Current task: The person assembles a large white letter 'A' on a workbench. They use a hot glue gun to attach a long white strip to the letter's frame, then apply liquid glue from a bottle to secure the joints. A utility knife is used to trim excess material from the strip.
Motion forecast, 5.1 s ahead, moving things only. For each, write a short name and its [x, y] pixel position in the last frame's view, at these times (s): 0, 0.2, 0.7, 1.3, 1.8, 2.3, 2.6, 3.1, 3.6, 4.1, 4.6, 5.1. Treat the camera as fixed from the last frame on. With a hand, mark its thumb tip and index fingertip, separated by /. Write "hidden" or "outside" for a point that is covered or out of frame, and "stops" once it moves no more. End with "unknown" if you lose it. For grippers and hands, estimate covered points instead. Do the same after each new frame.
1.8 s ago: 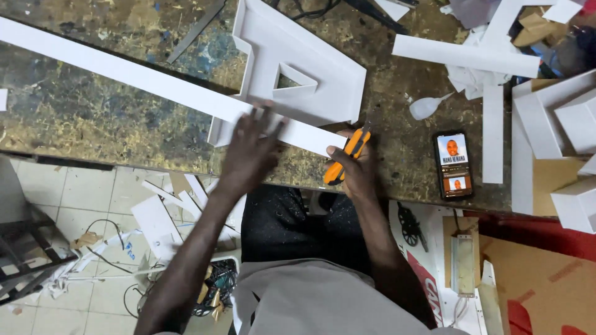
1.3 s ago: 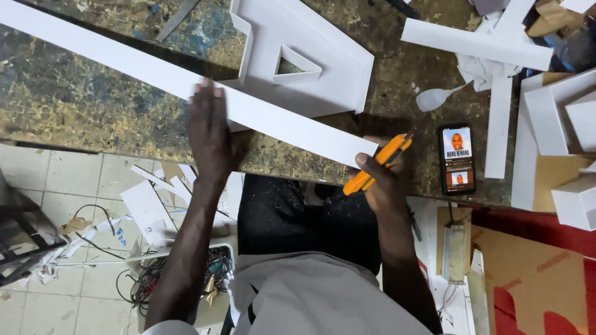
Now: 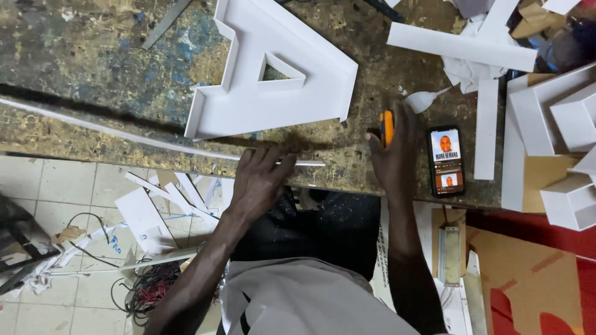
long white strip: [154, 142] [134, 142] [167, 129] [169, 125] [186, 128] [190, 128] [192, 128] [190, 128] [193, 129] [189, 128] [195, 129] [187, 126]
large white letter A: [272, 70] [271, 70] [265, 87] stops
translucent glue bottle: [421, 100] [421, 100] [421, 100] [421, 100] [421, 100] [421, 100] [421, 100] [421, 100] [421, 100] [421, 100] [421, 100] [390, 117]
left hand: [287, 172]/[295, 159] [275, 173]/[283, 159] [288, 158]/[296, 148] [297, 150]/[306, 141] [301, 148]/[306, 146] [304, 149]/[305, 146] [304, 149]/[305, 146] [304, 147]/[304, 147] [305, 149]/[305, 146] [300, 147]/[307, 149] [301, 154]/[305, 148] [305, 149]/[304, 153]
right hand: [370, 134]/[394, 102] [352, 108]/[336, 88] [330, 147]/[324, 140] [330, 144]/[321, 138] [322, 143]/[322, 145] [322, 143]/[322, 145] [321, 142]/[320, 146] [323, 143]/[320, 145] [322, 144]/[321, 146] [319, 142]/[314, 136] [419, 121]/[460, 105] [377, 125]/[404, 102]

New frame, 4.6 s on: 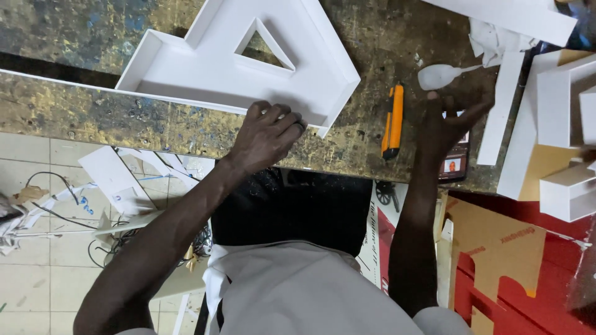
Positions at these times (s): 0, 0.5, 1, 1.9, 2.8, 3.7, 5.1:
long white strip: [163, 98] [151, 95] [154, 95] [157, 96] [171, 96] [185, 88] [147, 93]
translucent glue bottle: [440, 76] [408, 98] [383, 120] [377, 116] [341, 86] [338, 84] [357, 139]
left hand: [296, 131]/[301, 126] [301, 129]/[300, 133] [301, 129]/[300, 132] [300, 130]/[300, 132] [303, 132]/[303, 135] [303, 121]/[304, 129] [303, 131]/[304, 130]
right hand: [432, 98]/[484, 84] [390, 106]/[425, 79] [374, 123]/[379, 123] [370, 116]/[378, 120] [326, 90]/[333, 82] [323, 89]/[329, 81] [343, 138]/[349, 128]

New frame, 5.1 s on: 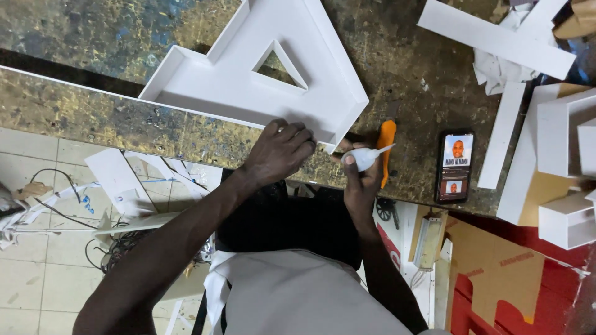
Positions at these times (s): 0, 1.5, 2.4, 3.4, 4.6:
long white strip: [166, 105] [165, 105] [156, 105] [179, 113] [192, 115]
translucent glue bottle: [362, 158] [363, 166] [352, 135] [326, 113] [340, 109]
left hand: [311, 148]/[311, 147] [308, 147]/[310, 146] [272, 138]/[277, 131] [278, 153]/[277, 143] [269, 143]/[275, 139]
right hand: [348, 157]/[354, 148] [343, 166]/[347, 155] [335, 141]/[346, 117] [309, 113]/[317, 100] [320, 109]/[326, 97]

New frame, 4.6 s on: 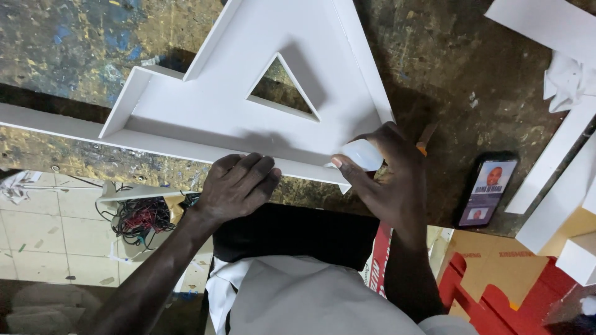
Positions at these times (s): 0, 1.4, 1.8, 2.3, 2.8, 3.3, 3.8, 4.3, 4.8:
long white strip: [172, 147] [142, 146] [119, 147] [132, 148] [154, 145] [167, 144] [166, 149] [157, 148] [161, 150]
orange utility knife: [422, 147] [422, 147] [422, 147] [402, 166] [390, 184] [413, 172] [403, 158] [389, 194] [382, 187]
translucent glue bottle: [361, 155] [405, 161] [434, 108] stops
right hand: [335, 155]/[344, 138] [395, 189]/[412, 155] [425, 118]/[451, 100] [390, 182]/[438, 161] [379, 208]/[384, 185] [400, 199]/[410, 151] [409, 179]/[415, 153] [394, 220]/[378, 191] [398, 218]/[384, 191]

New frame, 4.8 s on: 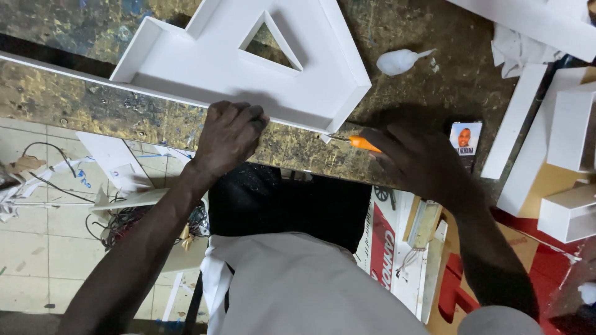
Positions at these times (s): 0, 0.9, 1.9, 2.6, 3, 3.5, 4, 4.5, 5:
orange utility knife: [364, 143] [375, 154] [357, 138] [358, 141] [351, 137] [353, 138] [350, 137] [349, 136] [342, 132]
right hand: [378, 158]/[363, 134] [376, 157]/[364, 135] [368, 171]/[362, 133] [371, 163]/[364, 133] [352, 166]/[352, 123] [355, 163]/[360, 132] [359, 160]/[354, 126] [368, 156]/[353, 131] [364, 155]/[346, 127]

